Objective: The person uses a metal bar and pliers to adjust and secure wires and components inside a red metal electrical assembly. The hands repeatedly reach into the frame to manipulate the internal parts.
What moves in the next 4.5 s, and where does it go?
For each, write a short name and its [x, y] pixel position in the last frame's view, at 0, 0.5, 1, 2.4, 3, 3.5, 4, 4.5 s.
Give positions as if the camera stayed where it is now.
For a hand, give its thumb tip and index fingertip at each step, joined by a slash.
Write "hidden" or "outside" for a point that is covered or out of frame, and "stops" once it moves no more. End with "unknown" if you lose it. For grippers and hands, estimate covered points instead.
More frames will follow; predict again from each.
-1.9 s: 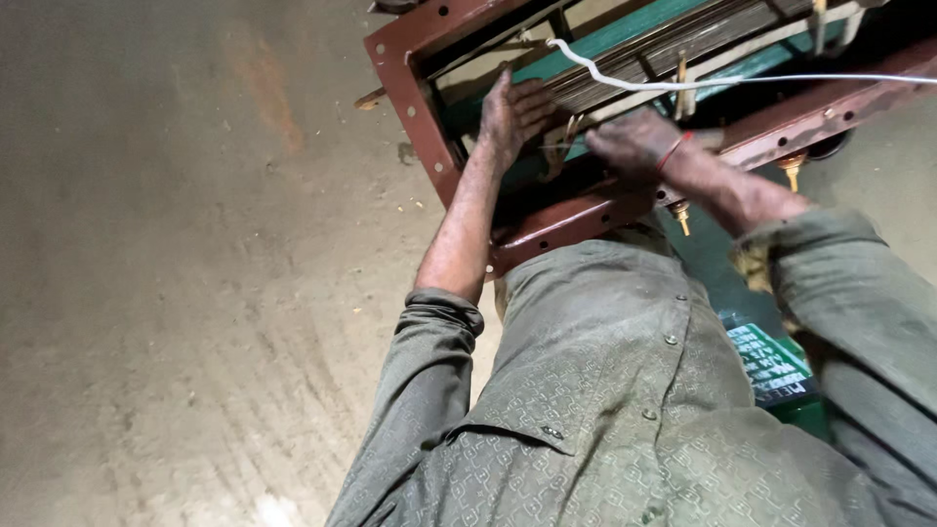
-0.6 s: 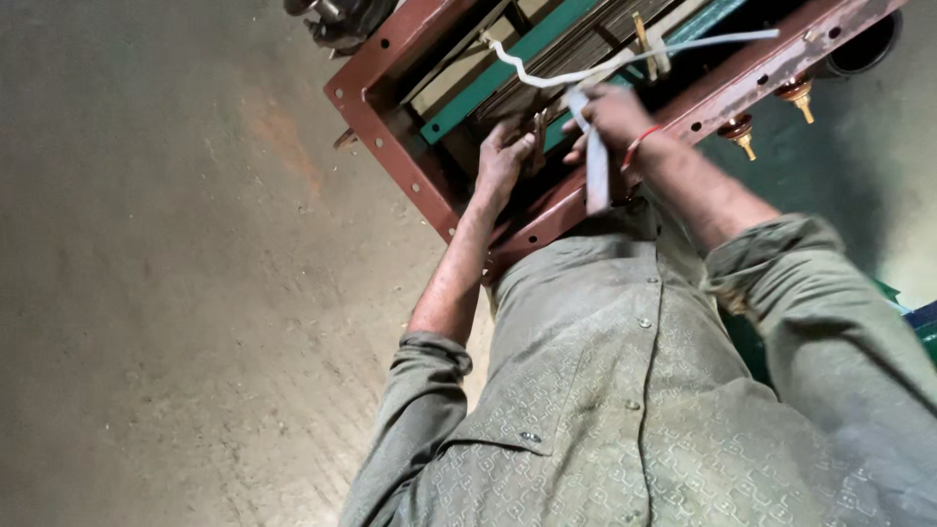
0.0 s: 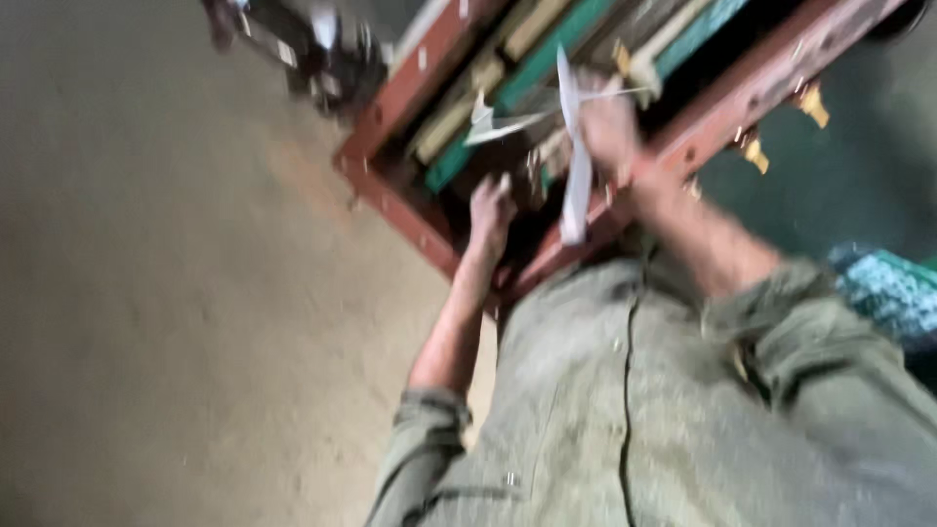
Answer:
flat metal bar with pointed blade: [577, 146] [541, 204] [535, 230] [653, 182] [655, 178] [653, 172] [648, 166] [638, 156]
left hand: [507, 167]/[511, 168] [516, 185]/[519, 176] [524, 206]/[519, 190] [548, 169]/[548, 156] [555, 158]/[563, 148] [544, 125]/[551, 122] [462, 334]/[467, 313] [513, 121]/[529, 116]
right hand: [561, 149]/[553, 147] [539, 165]/[528, 146] [533, 191]/[523, 175] [652, 151]/[643, 127] [653, 147]/[642, 128] [646, 145]/[635, 128] [641, 131]/[626, 123] [592, 157]/[597, 154]

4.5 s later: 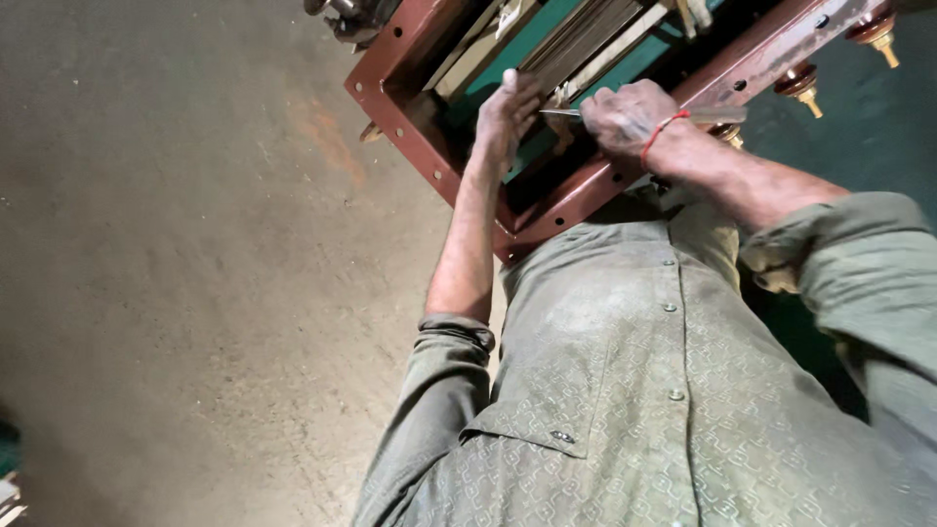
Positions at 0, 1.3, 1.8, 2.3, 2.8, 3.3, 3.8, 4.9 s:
flat metal bar with pointed blade: [644, 114] [681, 34] [664, 62] [649, 86] [713, 106] [723, 183] [719, 197] [663, 207]
left hand: [514, 77]/[532, 71] [478, 99]/[515, 91] [476, 110]/[513, 101] [474, 101]/[511, 89] [565, 133]/[575, 84] [562, 128]/[563, 115] [566, 110]/[569, 104] [570, 119]/[552, 130]
right hand: [596, 116]/[601, 112] [604, 106]/[597, 103] [602, 100]/[597, 84] [592, 101]/[592, 92] [705, 102]/[704, 116] [710, 176]/[708, 184] [708, 189]/[713, 201] [640, 189]/[651, 192]

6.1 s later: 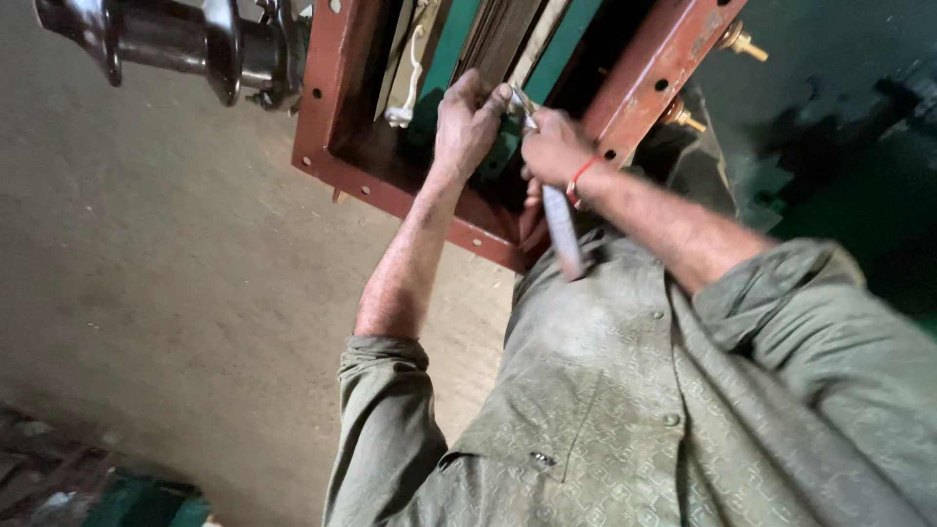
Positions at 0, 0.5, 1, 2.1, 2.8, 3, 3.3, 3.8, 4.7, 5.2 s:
flat metal bar with pointed blade: [549, 187] [561, 175] [542, 198] [546, 207] [562, 191] [567, 191] [567, 180] [582, 186] [545, 180] [537, 192]
left hand: [509, 84]/[487, 101] [504, 90]/[495, 106] [502, 86]/[498, 101] [513, 104]/[520, 92] [527, 101]/[534, 103] [520, 104]/[523, 97] [528, 110]/[537, 107] [526, 104]/[527, 108] [524, 94]/[536, 111] [528, 103]/[534, 96]
right hand: [536, 134]/[518, 120] [534, 144]/[525, 148] [528, 127]/[517, 135] [529, 153]/[523, 163] [544, 137]/[539, 149] [544, 143]/[540, 153] [543, 141]/[538, 154] [559, 163]/[557, 180] [531, 123]/[531, 132] [538, 145]/[527, 153]

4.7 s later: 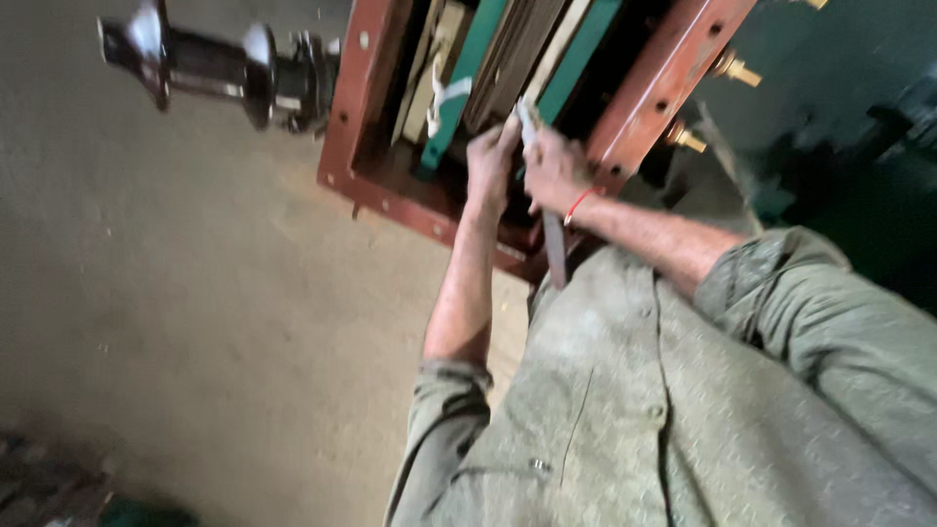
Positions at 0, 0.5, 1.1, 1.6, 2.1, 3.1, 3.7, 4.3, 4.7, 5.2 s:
flat metal bar with pointed blade: [546, 195] [538, 207] [555, 213] [551, 207] [613, 186] [640, 104] [588, 48] [577, 126] [556, 106] [554, 98]
left hand: [519, 117]/[531, 132] [524, 124]/[528, 118] [513, 128]/[520, 117] [521, 126]/[522, 131] [494, 133]/[499, 127] [457, 135]/[452, 157] [443, 98]/[422, 65] [476, 102]/[491, 90] [495, 100]/[502, 96] [485, 103]/[486, 84]
right hand: [529, 142]/[529, 150] [536, 163]/[526, 171] [541, 166]/[537, 170] [532, 160]/[536, 168] [583, 142]/[579, 154] [626, 50]/[617, 63] [552, 42]/[570, 55] [541, 100]/[542, 101] [499, 106]/[500, 105] [514, 90]/[513, 104]

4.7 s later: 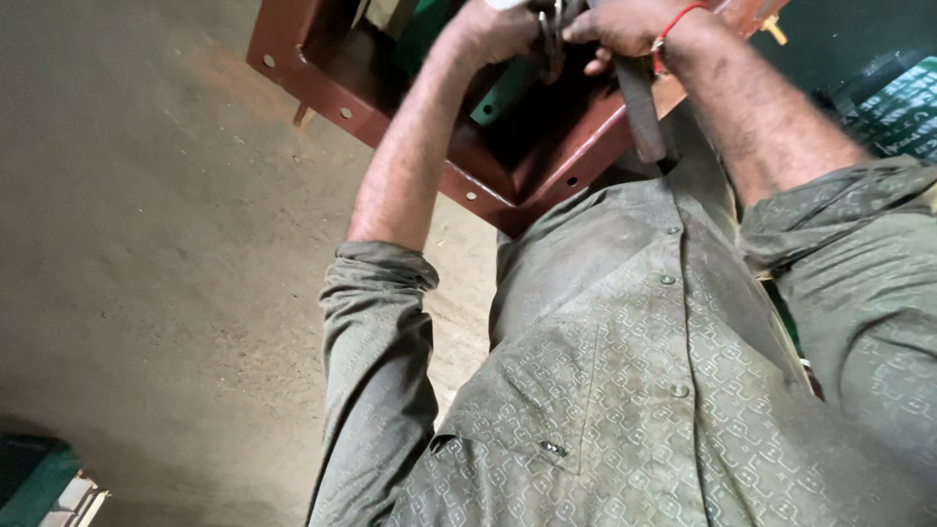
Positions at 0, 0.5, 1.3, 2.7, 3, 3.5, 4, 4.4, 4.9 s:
flat metal bar with pointed blade: [622, 51] [610, 42] [838, 87] [784, 103] [788, 78] [757, 58] outside hidden hidden
left hand: [548, 26]/[555, 23] [535, 27]/[540, 4] [553, 29]/[559, 23] [502, 145]/[495, 127] outside [532, 16]/[515, 5] [511, 52]/[502, 59] [522, 110]/[522, 114] [528, 78]/[515, 89]
right hand: [558, 34]/[557, 33] [569, 21]/[562, 38] [818, 28]/[821, 21] [779, 70]/[783, 51] [792, 51]/[783, 50] [774, 25]/[751, 28] [692, 12]/outside outside outside

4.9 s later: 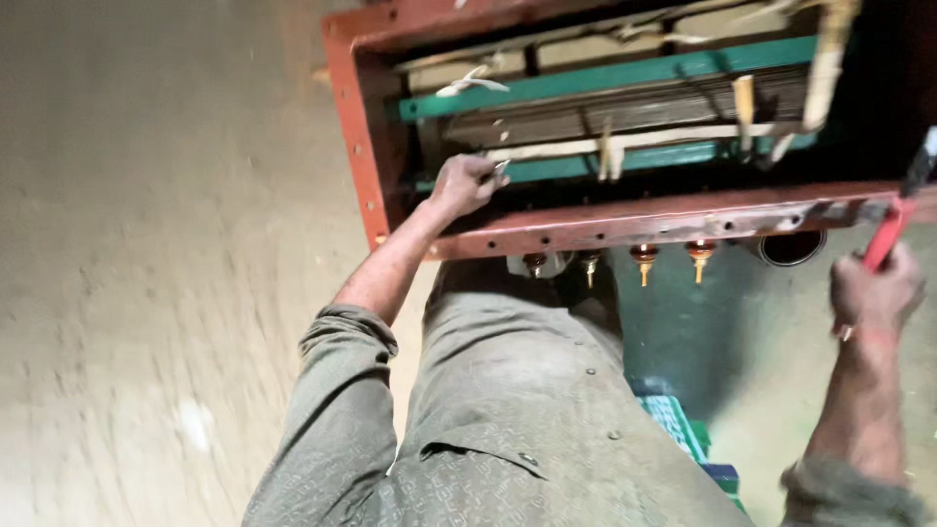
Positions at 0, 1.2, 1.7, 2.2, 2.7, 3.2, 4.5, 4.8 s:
red-handled pliers: [899, 212] [544, 206] [541, 205] [536, 198] [540, 192] [541, 196] [538, 213] [545, 212]
left hand: [505, 188]/[493, 186] [495, 186]/[485, 178] [497, 189]/[484, 183] [503, 180]/[493, 175] [505, 180]/[497, 174] [508, 180]/[502, 175] [567, 217]/[562, 204] [566, 214]/[565, 202]
right hand: [852, 272]/[854, 270] [559, 253]/[566, 236] [557, 253]/[562, 232] [549, 243]/[554, 226] [556, 233]/[563, 204] [561, 236]/[565, 220] [559, 227]/[580, 207] [559, 238]/[577, 196]

